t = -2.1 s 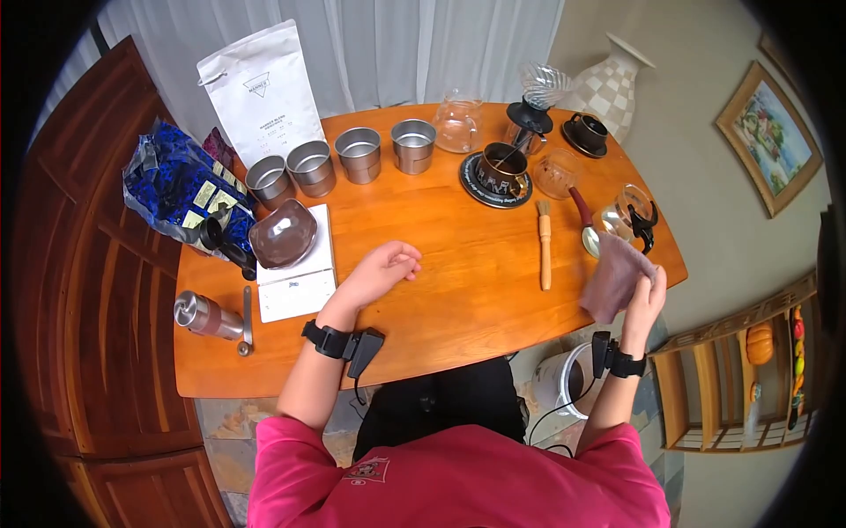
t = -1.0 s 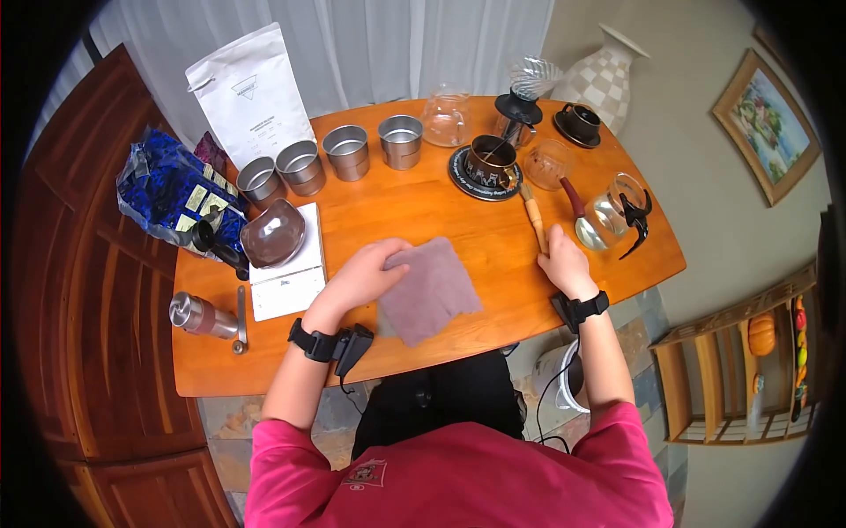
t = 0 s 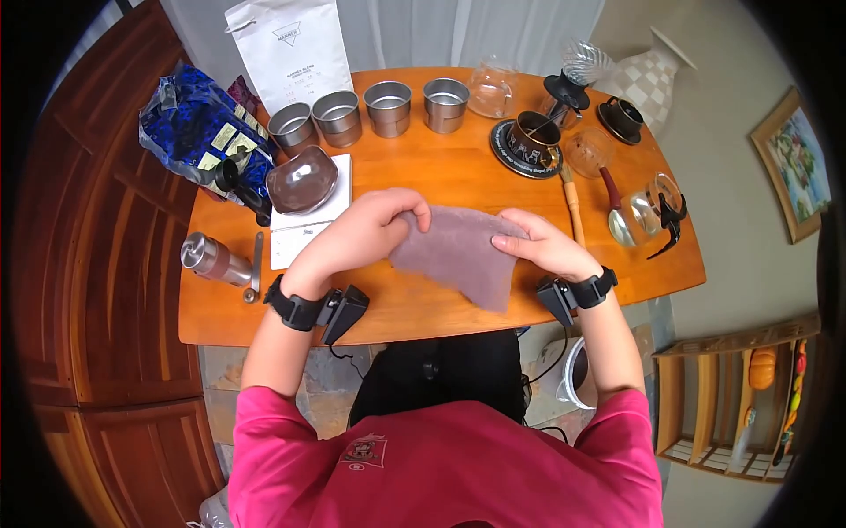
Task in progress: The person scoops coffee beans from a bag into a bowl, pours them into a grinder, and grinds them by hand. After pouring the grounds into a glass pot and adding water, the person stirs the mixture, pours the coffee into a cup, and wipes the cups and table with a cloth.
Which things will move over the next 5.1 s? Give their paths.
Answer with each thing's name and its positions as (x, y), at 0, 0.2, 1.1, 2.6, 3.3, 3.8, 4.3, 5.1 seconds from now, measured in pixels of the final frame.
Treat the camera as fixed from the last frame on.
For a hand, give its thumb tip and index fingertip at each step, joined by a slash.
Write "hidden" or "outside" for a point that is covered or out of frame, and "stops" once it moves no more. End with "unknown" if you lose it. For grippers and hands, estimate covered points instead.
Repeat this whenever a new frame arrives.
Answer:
mauve cleaning cloth: (459, 253) (444, 274) (417, 182) (461, 169) (421, 165) (407, 191) (437, 234) (462, 166)
left hand: (395, 228)/(420, 225) (384, 234)/(405, 226) (423, 214)/(408, 170) (465, 185)/(452, 152) (431, 183)/(410, 153) (411, 210)/(387, 180) (444, 259)/(422, 215) (474, 186)/(453, 152)
right hand: (494, 244)/(487, 238) (487, 254)/(487, 237) (427, 217)/(425, 182) (465, 207)/(465, 165) (432, 210)/(419, 156) (416, 239)/(402, 185) (453, 286)/(438, 220) (482, 183)/(469, 160)

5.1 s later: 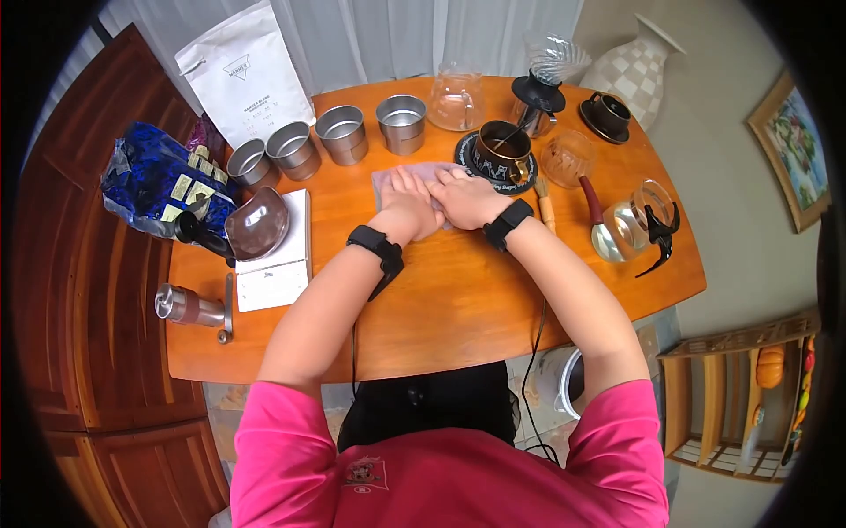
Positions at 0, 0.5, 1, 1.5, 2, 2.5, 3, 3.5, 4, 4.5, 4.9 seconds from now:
mauve cleaning cloth: (422, 190) (422, 198) (398, 254) (359, 204) (376, 201) (476, 229) (462, 265) (383, 338) (372, 340) (288, 355) (238, 386)
left hand: (436, 211)/(413, 175) (432, 216)/(413, 181) (405, 281)/(384, 234) (369, 225)/(344, 192) (380, 222)/(363, 187) (472, 245)/(467, 206) (453, 294)/(457, 247) (378, 391)/(373, 329) (356, 363)/(362, 328) (273, 382)/(274, 341) (230, 409)/(227, 377)
right hand: (443, 208)/(429, 183) (442, 216)/(424, 186) (416, 276)/(399, 241) (371, 227)/(357, 200) (380, 221)/(376, 192) (481, 246)/(481, 215) (465, 295)/(470, 254) (406, 370)/(388, 332) (404, 380)/(373, 340) (323, 378)/(284, 349) (257, 401)/(239, 384)

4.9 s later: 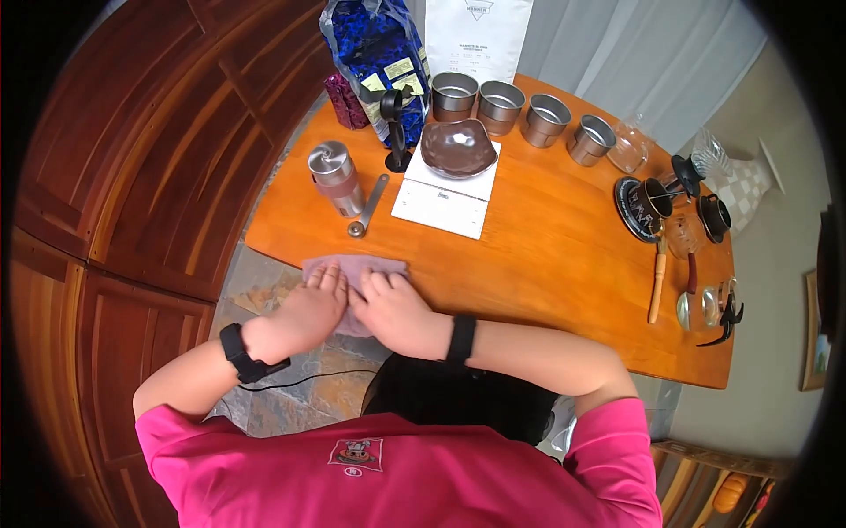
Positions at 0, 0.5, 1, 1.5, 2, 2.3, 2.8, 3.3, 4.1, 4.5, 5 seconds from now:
mauve cleaning cloth: (352, 288) (293, 229) (335, 279) (500, 267) (557, 248) (569, 213) (562, 202) (557, 196) (557, 192) (588, 205) (603, 304)
left hand: (323, 309)/(339, 273) (274, 245)/(283, 214) (309, 313)/(316, 265) (470, 303)/(487, 258) (532, 275)/(544, 242) (525, 241)/(531, 204) (495, 236)/(508, 208) (486, 245)/(499, 221) (546, 212)/(554, 182) (578, 230)/(587, 194) (581, 338)/(604, 298)
right hand: (370, 312)/(357, 286) (298, 264)/(296, 241) (351, 324)/(338, 298) (522, 306)/(507, 274) (572, 288)/(562, 251) (567, 244)/(573, 210) (560, 232)/(566, 197) (553, 225)/(560, 190) (553, 221)/(556, 192) (590, 238)/(593, 208) (614, 352)/(617, 321)

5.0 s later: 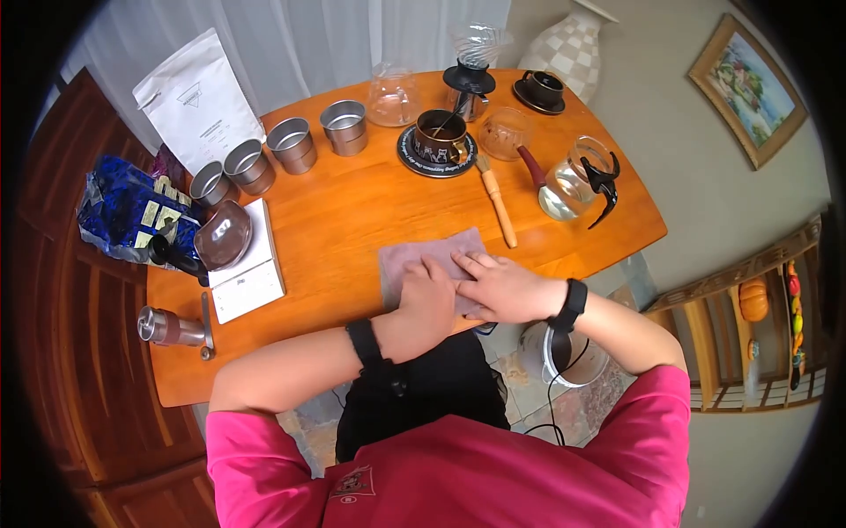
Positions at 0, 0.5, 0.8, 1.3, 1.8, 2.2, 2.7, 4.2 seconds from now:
mauve cleaning cloth: (434, 272) (444, 210) (417, 218) (453, 229) (515, 292) (507, 290) (490, 235) (580, 254)
wooden-handled brush: (497, 201) (496, 197) (509, 213) (497, 200) (450, 216) (420, 206) stops
left hand: (439, 314)/(436, 263) (462, 239)/(459, 199) (425, 245)/(422, 205) (469, 258)/(471, 219) (534, 321)/(538, 281) (528, 320)/(523, 287) (515, 267)/(505, 232) (565, 293)/(580, 264)
right hand: (474, 310)/(456, 280) (499, 212)/(509, 202) (516, 226)/(522, 219) (509, 224)/(515, 211) (462, 229)/(460, 215) (418, 221)/(425, 209) (520, 240)/(515, 232) (583, 284)/(587, 250)

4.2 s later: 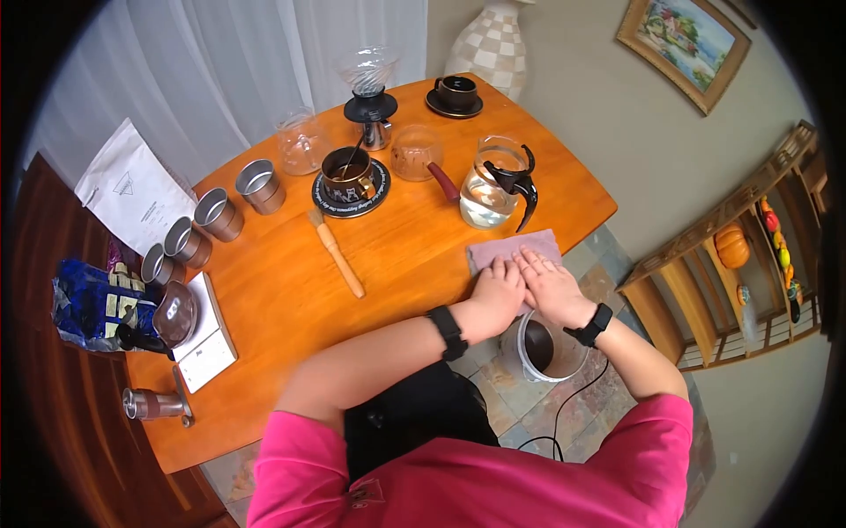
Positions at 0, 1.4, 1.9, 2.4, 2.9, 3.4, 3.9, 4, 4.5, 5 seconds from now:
mauve cleaning cloth: (514, 260) (585, 190) (551, 245) (497, 289) (432, 330) (316, 292) (281, 237) (276, 241) (262, 288) (299, 293)
wooden-handled brush: (336, 253) (335, 247) (388, 271) (425, 225) stops
left hand: (506, 303)/(516, 270) (354, 293)/(361, 281) (408, 322)/(411, 316) (450, 269)/(448, 266) (443, 270)/(446, 261) (323, 321)/(312, 291) (295, 273)/(278, 245) (285, 278)/(272, 252) (271, 324)/(267, 309) (305, 334)/(299, 308)
right hand: (523, 290)/(520, 254) (574, 199)/(579, 182) (541, 262)/(541, 232) (489, 320)/(477, 283) (428, 363)/(409, 329) (327, 310)/(316, 281) (283, 250)/(282, 224) (273, 254)/(274, 228) (272, 312)/(251, 281) (312, 316)/(292, 283)

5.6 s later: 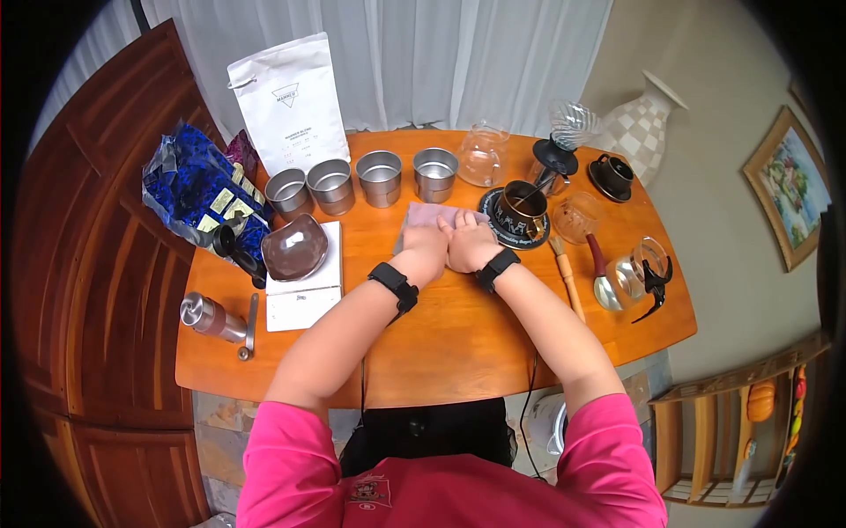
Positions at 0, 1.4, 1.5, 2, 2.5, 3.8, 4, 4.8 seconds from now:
mauve cleaning cloth: (443, 230) (414, 253) (433, 254) (476, 334) (446, 290) (437, 295) (437, 295) (417, 261)
stainless steel cup: (288, 193) (288, 193) (288, 193) (288, 193) (288, 193) (294, 187) (294, 172) (379, 193)
left hand: (432, 265)/(434, 240) (399, 289)/(397, 256) (414, 291)/(415, 259) (444, 373)/(458, 343) (387, 301)/(382, 284) (293, 199)/(284, 175) (294, 188)/(283, 159) (376, 229)/(357, 143)
right hand: (441, 252)/(443, 218) (412, 269)/(408, 238) (430, 273)/(427, 243) (461, 370)/(472, 320) (424, 318)/(442, 274) (418, 322)/(416, 281) (417, 321)/(416, 280) (394, 285)/(398, 257)

